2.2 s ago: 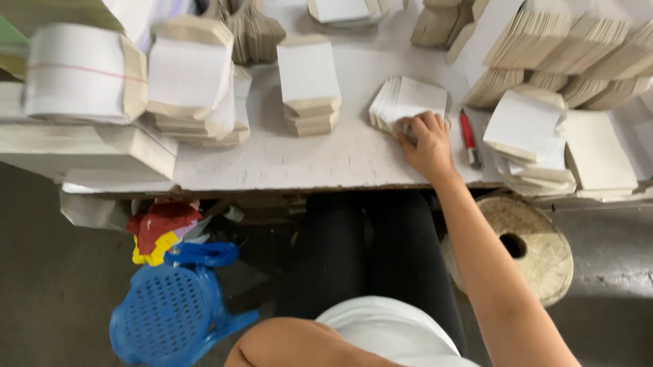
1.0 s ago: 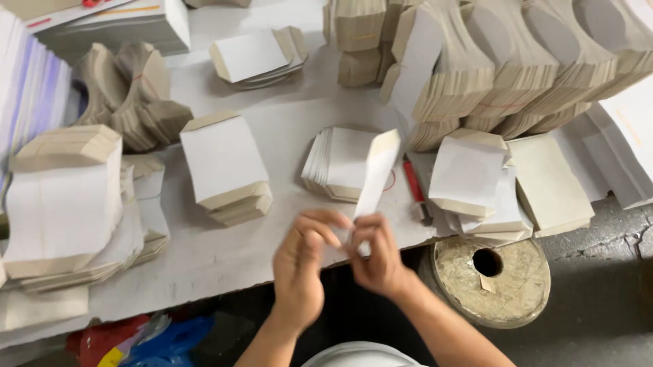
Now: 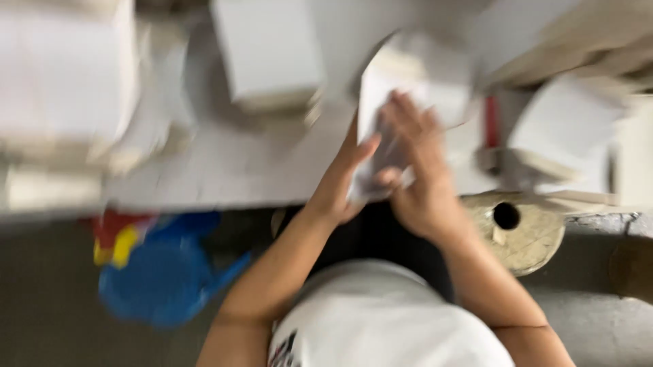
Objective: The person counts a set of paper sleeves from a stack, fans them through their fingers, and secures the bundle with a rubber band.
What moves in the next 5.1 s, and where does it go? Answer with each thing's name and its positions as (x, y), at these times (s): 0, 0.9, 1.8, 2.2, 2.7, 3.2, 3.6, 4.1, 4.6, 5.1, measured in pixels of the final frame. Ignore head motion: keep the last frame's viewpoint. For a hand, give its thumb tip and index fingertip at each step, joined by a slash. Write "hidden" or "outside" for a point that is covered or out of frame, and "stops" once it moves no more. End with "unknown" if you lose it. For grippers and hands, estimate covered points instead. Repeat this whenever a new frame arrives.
small bundle of white paper sleeves: (386, 117) (404, 133) (327, 141) (256, 161) (217, 170) (233, 151) (218, 158) (199, 151) (219, 158) (379, 244)
left hand: (374, 149)/(379, 100) (382, 127)/(403, 96) (303, 132)/(344, 101) (210, 147)/(274, 112) (164, 163)/(208, 124) (196, 180)/(248, 113) (198, 209)/(243, 133) (178, 219)/(239, 129) (228, 219)/(248, 118) (376, 296)/(398, 187)
right hand: (379, 169)/(391, 109) (304, 317)/(293, 295) (319, 265)/(320, 258) (364, 211)/(372, 204) (398, 161)/(409, 154) (398, 110)/(405, 103) (379, 69)/(390, 65) (370, 54)/(373, 48) (446, 199)/(444, 200) (384, 225)/(409, 202)

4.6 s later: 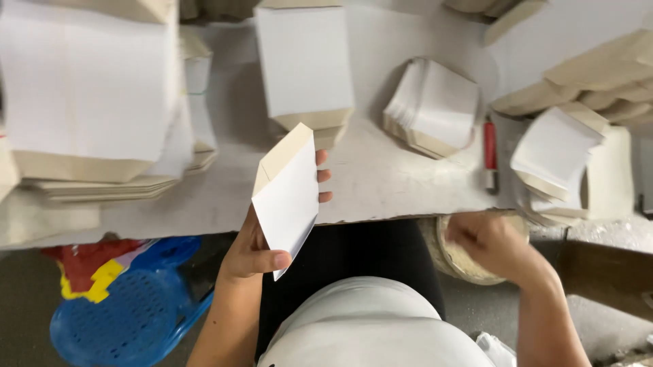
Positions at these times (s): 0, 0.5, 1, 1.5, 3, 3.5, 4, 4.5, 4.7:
small bundle of white paper sleeves: (287, 199) (414, 280) (407, 285) (371, 202) (364, 216) (401, 240) (368, 222) (388, 232) (361, 217)
left hand: (289, 261)/(299, 152) (417, 336)/(432, 227) (426, 318)/(402, 217) (385, 216)/(368, 156) (367, 227)/(367, 167) (420, 271)/(402, 177) (379, 231)/(388, 175) (402, 256)/(400, 193) (374, 232)/(365, 170)
right hand: (455, 233)/(451, 233) (415, 262)/(449, 246) (410, 241)/(432, 211) (363, 274)/(377, 242) (417, 173)/(433, 165) (426, 169)/(451, 150) (407, 203)/(429, 201) (418, 170)/(443, 139) (413, 169)/(428, 159)

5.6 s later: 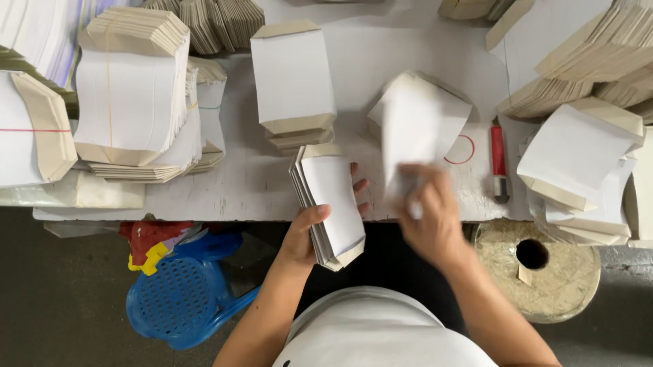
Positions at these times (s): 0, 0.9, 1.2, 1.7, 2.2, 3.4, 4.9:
small bundle of white paper sleeves: (330, 206) (344, 210) (359, 232) (329, 217) (338, 220) (353, 213) (354, 211)
single white paper sleeve: hidden (411, 109) (411, 109) (405, 94) (552, 127) (599, 156) (620, 149)
left hand: (326, 211)/(339, 167) (331, 219)/(365, 186) (358, 249)/(384, 199) (319, 231)/(349, 175) (332, 227)/(355, 175) (351, 217)/(364, 173) (346, 210)/(365, 171)
right hand: (387, 199)/(410, 200) (353, 273)/(379, 243) (398, 170)/(426, 133) (400, 129)/(428, 97) (556, 166)/(557, 164) (644, 176)/(649, 166) (624, 175)/(641, 173)

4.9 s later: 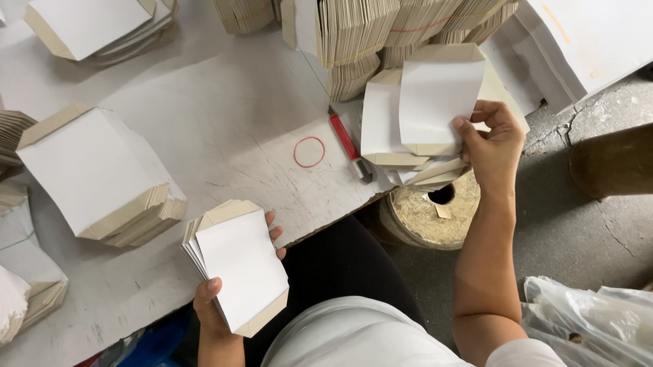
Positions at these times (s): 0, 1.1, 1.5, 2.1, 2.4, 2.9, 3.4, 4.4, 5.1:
small bundle of white paper sleeves: (239, 266) (238, 270) (228, 276) (212, 274) (226, 268) (179, 272) (202, 279) (192, 287) (189, 273)
single white paper sleeve: (441, 100) (407, 180) (234, 297) hidden hidden hidden hidden hidden hidden
left hand: (216, 279)/(242, 214) (227, 293)/(245, 215) (213, 330)/(228, 221) (190, 304)/(228, 218) (216, 282)/(250, 220) (118, 293)/(181, 211) (155, 319)/(203, 217) (133, 364)/(165, 212) (151, 325)/(183, 204)
right hand: (457, 118)/(468, 110) (434, 182)/(445, 177) (265, 258)/(272, 230) (216, 313)/(204, 246) (215, 301)/(210, 228) (231, 351)/(208, 326) (243, 336)/(236, 327) (265, 313)/(254, 319) (262, 311)/(254, 315)

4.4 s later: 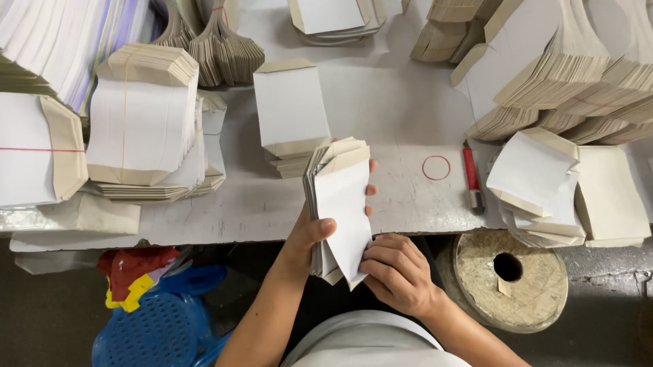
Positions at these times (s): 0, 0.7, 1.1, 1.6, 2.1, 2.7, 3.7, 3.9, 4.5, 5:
small bundle of white paper sleeves: (341, 210) (335, 202) (328, 204) (363, 228) (383, 208) (388, 193) (366, 202) (342, 206) (373, 205) (367, 200)
left hand: (330, 223)/(347, 150) (330, 212)/(350, 153) (310, 244)/(322, 145) (356, 267)/(380, 185) (329, 248)/(380, 219) (361, 221)/(365, 192) (355, 220)/(359, 198) (340, 191)/(347, 175) (355, 214)/(345, 200) (341, 216)/(325, 198)
right hand: (363, 267)/(365, 261) (359, 266)/(363, 259) (364, 267)/(353, 266) (369, 255)/(397, 228) (399, 200)/(389, 183) (410, 190)/(424, 165) (378, 223)/(390, 202) (356, 238)/(361, 200) (393, 204)/(412, 185) (394, 210)/(407, 185)

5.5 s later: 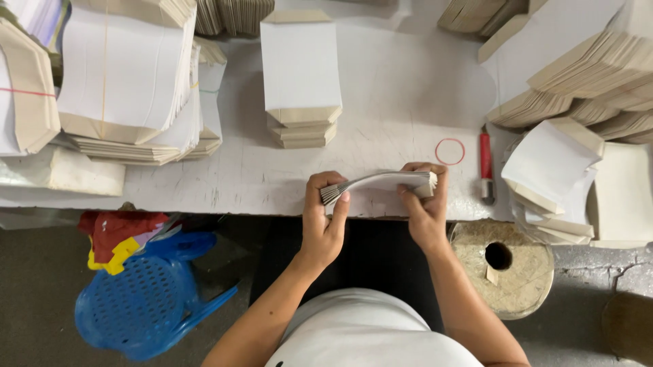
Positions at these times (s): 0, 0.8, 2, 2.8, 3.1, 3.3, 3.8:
small bundle of white paper sleeves: (377, 187) (328, 58) (378, 35) hidden hidden hidden hidden
thick stack of white paper sleeves: (301, 74) (301, 74) (301, 74) (313, 145) (293, 218) (308, 225) (417, 187)
left hand: (347, 195)/(342, 181) (347, 134)/(322, 101) (347, 158)/(287, 133) (288, 241)/(251, 215) (284, 247)/(261, 221) (298, 261)/(258, 217) (369, 209)/(327, 147)
right hand: (401, 190)/(418, 172) (332, 29)/outside outside (322, 118)/(323, 89) (312, 194)/(316, 163) (343, 209)/(330, 150) (421, 190)/(484, 130)

